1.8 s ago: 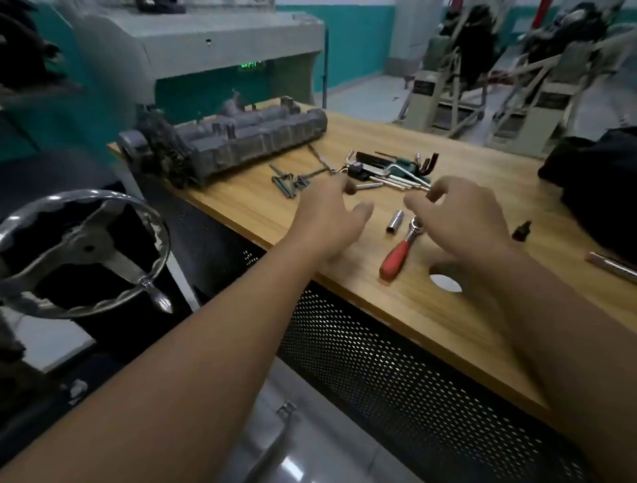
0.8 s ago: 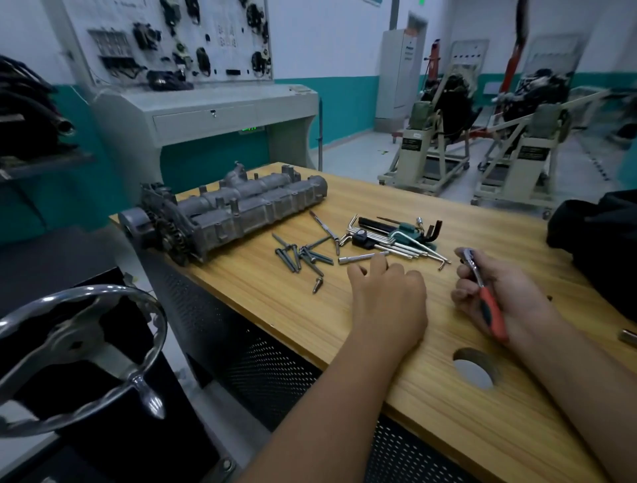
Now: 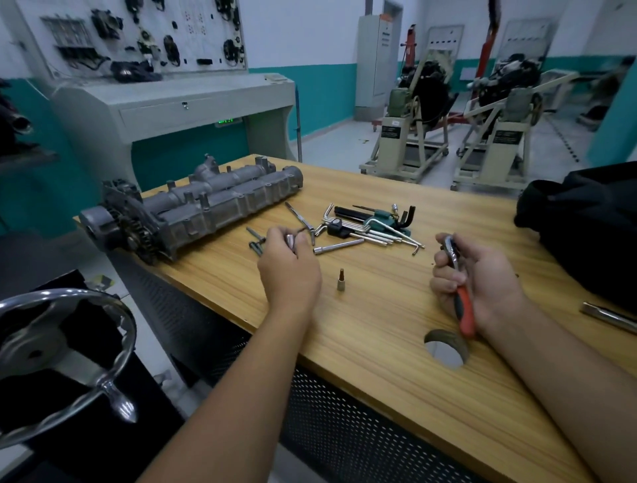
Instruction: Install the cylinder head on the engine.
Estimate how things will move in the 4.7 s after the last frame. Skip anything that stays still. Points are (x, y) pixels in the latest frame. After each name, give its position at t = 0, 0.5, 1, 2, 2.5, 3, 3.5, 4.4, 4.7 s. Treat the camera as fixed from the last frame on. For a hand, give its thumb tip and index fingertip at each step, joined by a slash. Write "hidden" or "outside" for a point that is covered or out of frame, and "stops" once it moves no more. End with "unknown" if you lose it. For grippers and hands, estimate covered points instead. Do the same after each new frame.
red-handled ratchet wrench: (460, 289) (452, 291) (447, 300) (451, 325) (446, 323) (453, 312) (447, 327) (444, 332) (440, 334)
chrome deep socket: (290, 241) (301, 238) (316, 235) (353, 287) (363, 288) (331, 278) (305, 270) (326, 276) (322, 274)
chrome extension bar: (338, 246) (344, 246) (314, 193) (363, 276) (365, 277) (391, 257) (386, 267) (377, 274) (373, 273)
small bit socket: (341, 281) (341, 281) hidden hidden hidden (342, 281) (342, 265) hidden hidden
left hand: (296, 231)/(301, 237) (330, 242)/(318, 244) (325, 212)/(339, 217) (404, 261)/(383, 276) (404, 257)/(397, 270) (366, 282)/(354, 257) (331, 258)/(336, 261) (351, 264)/(356, 268) (347, 264)/(353, 270)
right hand: (448, 234)/(437, 238) (435, 237)/(421, 239) (425, 238)/(409, 241) (417, 259)/(410, 247) (415, 254)/(406, 258) (423, 246)/(419, 254) (407, 254)/(421, 265) (395, 268)/(397, 271) (389, 266)/(395, 273)

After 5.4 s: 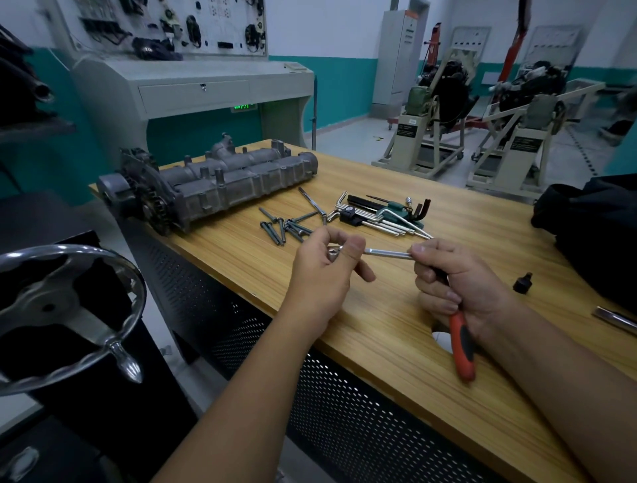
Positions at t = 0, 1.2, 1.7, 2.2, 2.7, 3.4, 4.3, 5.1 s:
red-handled ratchet wrench: (455, 319) (445, 321) (453, 320) (471, 334) (451, 296) (451, 296) hidden hidden
chrome deep socket: (332, 253) (349, 256) (349, 259) (348, 263) stops
chrome extension bar: (390, 254) (389, 258) (407, 262) (429, 285) (404, 259) stops
small bit socket: (346, 250) hidden (375, 254) (390, 275) (373, 255) stops
gray aluminum cylinder head cover: (212, 182) (212, 182) (212, 182) (212, 182) (212, 182) (227, 180) (232, 197) (180, 113)
left hand: (358, 234)/(356, 244) (375, 245)/(377, 242) (342, 251)/(337, 245) (355, 261)/(341, 241) (273, 212)/(248, 199) (183, 155)/(168, 202) (164, 194)/(159, 203) outside
right hand: (409, 248)/(414, 256) (394, 254)/(409, 263) (417, 265)/(422, 256) (454, 295)/(465, 284) (435, 212)/(440, 218) (284, 138)/(295, 139) (291, 162)/(309, 164) (302, 80)/(324, 68)

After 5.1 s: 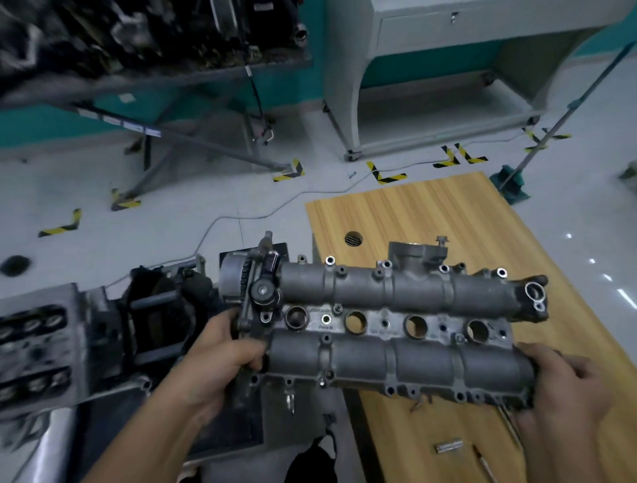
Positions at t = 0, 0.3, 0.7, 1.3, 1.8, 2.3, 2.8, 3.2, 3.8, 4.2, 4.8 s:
gray aluminum cylinder head cover: (386, 321) (232, 372) outside outside outside (2, 372) (8, 378) (14, 378) (6, 378) (2, 368) outside
left hand: (256, 368)/(269, 332) outside/(32, 421) outside outside outside outside outside outside outside outside outside
right hand: (520, 339)/(552, 361) (370, 382)/(398, 409) (87, 426)/(101, 439) (78, 376)/(97, 384) (93, 349)/(106, 354) (64, 357)/(130, 347) (73, 359)/(131, 351) (69, 360)/(131, 352) (47, 378)/(103, 349) (64, 395)/(103, 364) (30, 462)/(81, 379)

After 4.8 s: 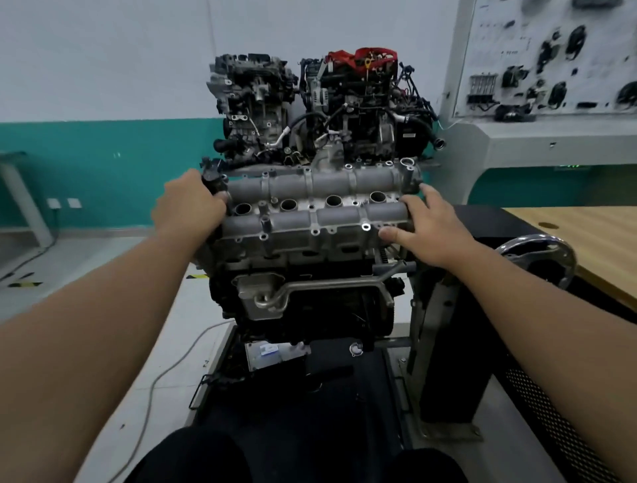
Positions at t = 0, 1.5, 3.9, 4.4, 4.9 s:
gray aluminum cylinder head cover: (311, 204) (306, 198) (298, 193) (292, 191) (281, 190)
left hand: (225, 195)/(202, 194) (338, 215)/(328, 189) (219, 195)/(200, 188) (179, 177)/(186, 199) (165, 176)/(167, 193)
right hand: (380, 226)/(403, 198) (408, 215)/(430, 197) (402, 191)/(416, 189) (403, 191)/(419, 189) (385, 196)/(400, 194)

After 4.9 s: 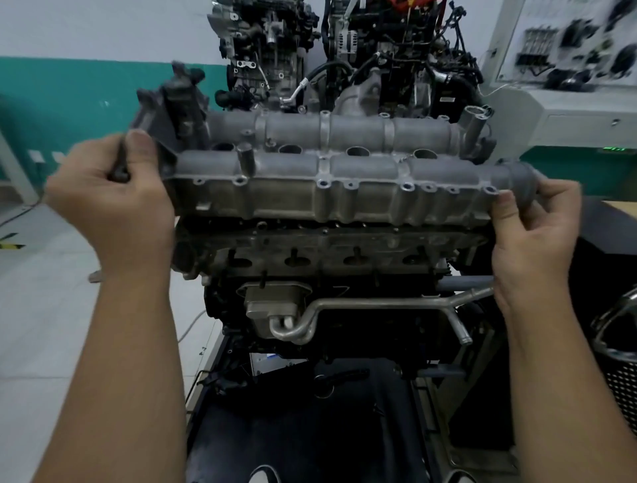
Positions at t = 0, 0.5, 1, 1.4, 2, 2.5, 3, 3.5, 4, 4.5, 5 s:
gray aluminum cylinder head cover: (328, 164) (324, 173) (321, 175) (315, 175) (313, 177) (319, 175) (324, 177) (330, 178) (322, 175) (301, 177) (301, 177)
left hand: (124, 127)/(135, 157) (180, 191)/(167, 174) (171, 233)/(167, 237) (167, 234)/(158, 230) (163, 229)/(162, 236) (174, 245)/(175, 235) (176, 243)/(178, 239) (175, 243)/(173, 242) (172, 217)/(130, 180) (518, 197)/(488, 172) outside
right hand: (508, 187)/(533, 184) (492, 193)/(510, 182) (461, 220)/(498, 226) (464, 218)/(480, 226) (461, 217)/(484, 224) (463, 211)/(479, 218) (466, 214)/(479, 226) (465, 211)/(478, 223) (462, 225)/(484, 223) (517, 243)/(524, 234) outside

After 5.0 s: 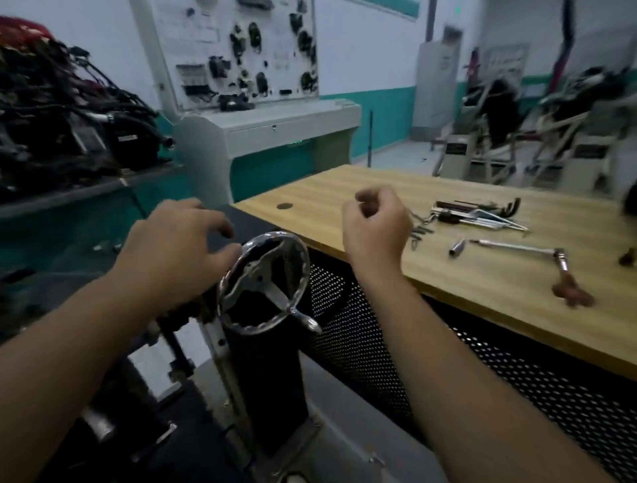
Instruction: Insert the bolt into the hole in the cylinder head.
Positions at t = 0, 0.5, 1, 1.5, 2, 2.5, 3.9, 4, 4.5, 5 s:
bunch of long dark bolts: (418, 233) (423, 234) (426, 234) (424, 230) (430, 229) (402, 215) outside outside outside outside
left hand: (238, 242)/(227, 235) (300, 253)/(291, 246) (297, 254)/(287, 245) (296, 258)/(287, 248) (297, 258)/(289, 249) (299, 268)/(293, 256) outside outside outside outside
right hand: (349, 204)/(352, 198) (370, 225)/(391, 218) (381, 221)/(392, 221) (385, 223)/(392, 222) (397, 211)/(395, 208) (398, 213)/(398, 215) outside outside outside outside

